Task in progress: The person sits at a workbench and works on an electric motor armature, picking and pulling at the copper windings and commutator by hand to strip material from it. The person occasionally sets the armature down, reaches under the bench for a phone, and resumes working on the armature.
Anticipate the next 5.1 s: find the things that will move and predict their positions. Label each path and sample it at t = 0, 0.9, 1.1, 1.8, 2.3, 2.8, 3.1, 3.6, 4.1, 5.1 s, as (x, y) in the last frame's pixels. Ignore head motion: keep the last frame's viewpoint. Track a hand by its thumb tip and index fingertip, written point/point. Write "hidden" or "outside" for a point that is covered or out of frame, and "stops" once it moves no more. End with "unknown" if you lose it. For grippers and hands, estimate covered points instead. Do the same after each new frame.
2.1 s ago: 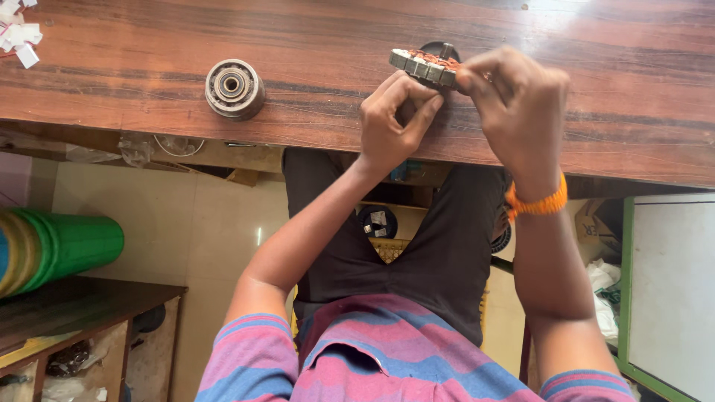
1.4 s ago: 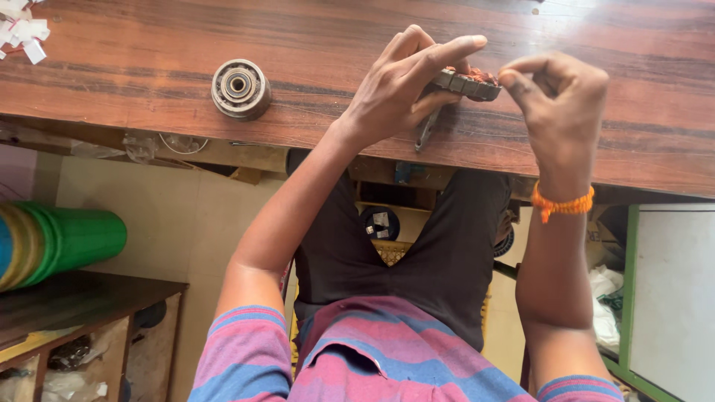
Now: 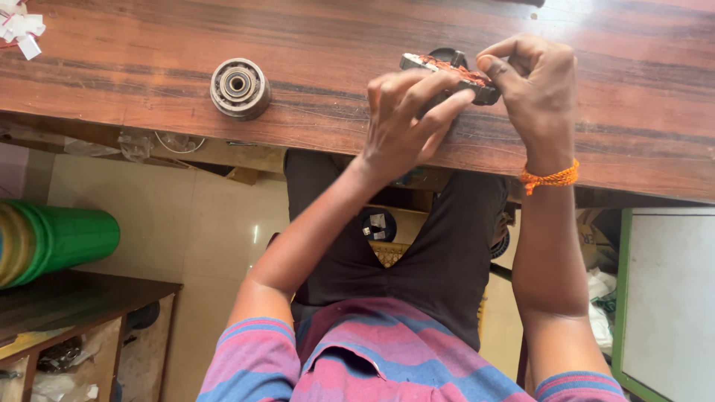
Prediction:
motor armature with copper windings: (450, 74) (449, 79) (448, 78) (452, 80) (458, 88) (449, 80) (444, 79) (454, 81) (455, 83) (450, 79)
left hand: (457, 104)/(461, 87) (451, 119)/(449, 113) (451, 110)/(444, 109) (463, 106)/(469, 85) (459, 103)/(470, 74) (454, 121)/(443, 116) (442, 104)/(436, 105) (466, 107)/(477, 82) (459, 109)/(472, 89) (473, 102)/(484, 77)
right hand: (489, 56)/(483, 50) (470, 154)/(470, 152) (502, 104)/(505, 110) (501, 64)/(500, 58) (462, 126)/(461, 122) (491, 130)/(491, 128) (470, 62)/(467, 59) (503, 77)/(501, 70) (464, 130)/(460, 126) (496, 61)/(494, 61)

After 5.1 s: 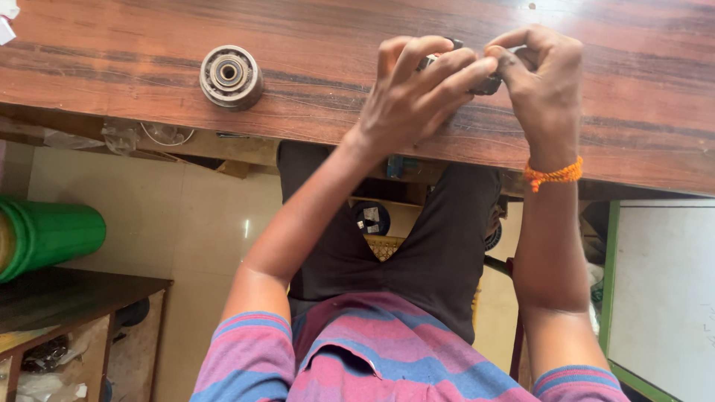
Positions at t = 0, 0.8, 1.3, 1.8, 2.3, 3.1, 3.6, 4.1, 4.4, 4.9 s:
left hand: (471, 92)/(483, 65) (455, 98)/(471, 90) (444, 96)/(435, 94) (462, 91)/(466, 79) (458, 95)/(472, 65) (448, 94)/(441, 92) (442, 90)/(434, 94) (468, 101)/(475, 36) (453, 103)/(470, 88) (443, 90)/(435, 95)
right hand: (495, 50)/(493, 50) (461, 119)/(462, 116) (465, 65)/(470, 66) (483, 44)/(484, 43) (465, 105)/(465, 108) (472, 67)/(476, 68) (477, 38)/(482, 40) (489, 87)/(494, 86) (457, 117)/(461, 118) (475, 72)/(477, 75)

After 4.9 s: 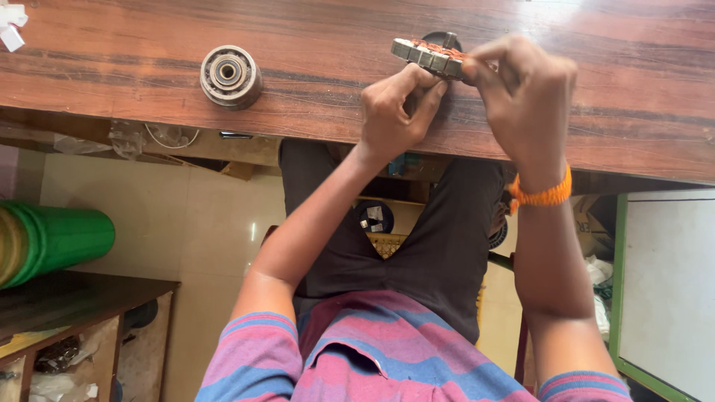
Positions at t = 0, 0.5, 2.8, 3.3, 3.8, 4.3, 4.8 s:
motor armature with copper windings: (439, 59) (446, 59) hidden (442, 58) (439, 55) (443, 54) (459, 68)
left hand: (442, 83)/(434, 88) (457, 88)/(455, 75) unknown
right hand: (475, 64)/(477, 67) (489, 44)/(488, 40) (499, 119)/(500, 120) (463, 137)/(458, 133) (461, 39)/(466, 40) (487, 26)/(492, 29) (463, 105)/(464, 103)

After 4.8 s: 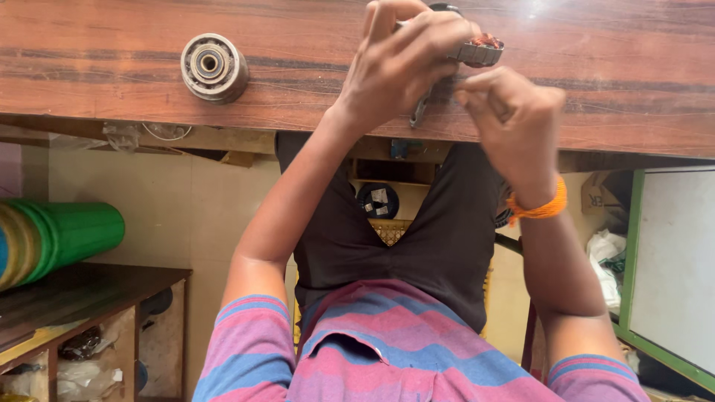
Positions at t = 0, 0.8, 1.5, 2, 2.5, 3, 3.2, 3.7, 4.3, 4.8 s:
motor armature with copper windings: (460, 49) (436, 39) (453, 48) (447, 21) (443, 30) (438, 40) (437, 41) (439, 37) (493, 14) (463, 38)
left hand: (459, 70)/(469, 41) (442, 67)/(435, 70) (460, 71)/(476, 32) (460, 76)/(461, 61) (467, 51)/(458, 26) (450, 69)/(436, 78) (447, 71)/(433, 85) (451, 58)/(442, 58) (487, 33)/(478, 17) (461, 60)/(470, 45)
right hand: (466, 88)/(467, 86) (460, 13)/(462, 14) (475, 71)/(474, 72) (533, 101)/(529, 98) unknown

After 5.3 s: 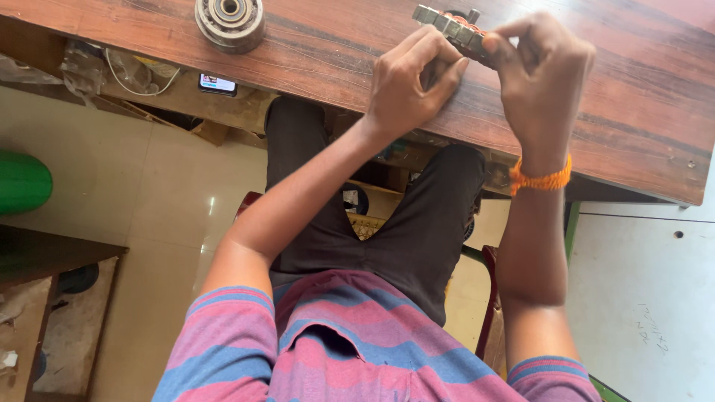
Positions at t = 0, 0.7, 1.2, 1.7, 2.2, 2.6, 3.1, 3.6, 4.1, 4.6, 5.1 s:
motor armature with copper windings: (460, 35) (478, 46) (469, 41) (460, 40) (475, 49) (478, 49) (456, 41) (477, 44) (469, 44) (459, 42) (474, 50)
left hand: (462, 60)/(449, 65) (480, 67)/(513, 16) (464, 80)/(469, 73) (462, 62)/(452, 64) (475, 67)/(514, 11) (464, 75)/(484, 66) (455, 67)/(446, 68) (479, 70)/(505, 35) (463, 79)/(476, 71) (458, 61)/(444, 71) (479, 68)/(510, 28)
right hand: (492, 40)/(499, 47) (511, 47)/(517, 51) (460, 116)/(461, 120) (496, 21)/(492, 14) (512, 51)/(516, 52) (464, 98)/(463, 101) (485, 38)/(488, 46) (513, 36)/(511, 39) (465, 109)/(467, 110) (486, 25)/(485, 27) (515, 44)/(514, 43)

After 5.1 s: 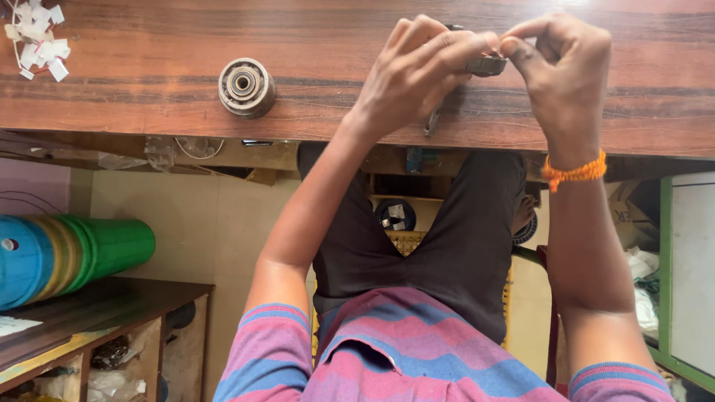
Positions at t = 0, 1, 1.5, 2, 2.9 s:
motor armature with copper windings: (460, 60) (447, 56) (455, 56) (460, 61) (447, 52)
left hand: (472, 74)/(487, 33) (450, 74)/(439, 81) (467, 81)/(469, 64) (466, 81)/(475, 41) (449, 72)/(439, 80)
right hand: (507, 40)/(506, 39) (475, 40)/(477, 40) (499, 22)/(497, 16) (473, 87)/(473, 84) (467, 29)/(469, 29)

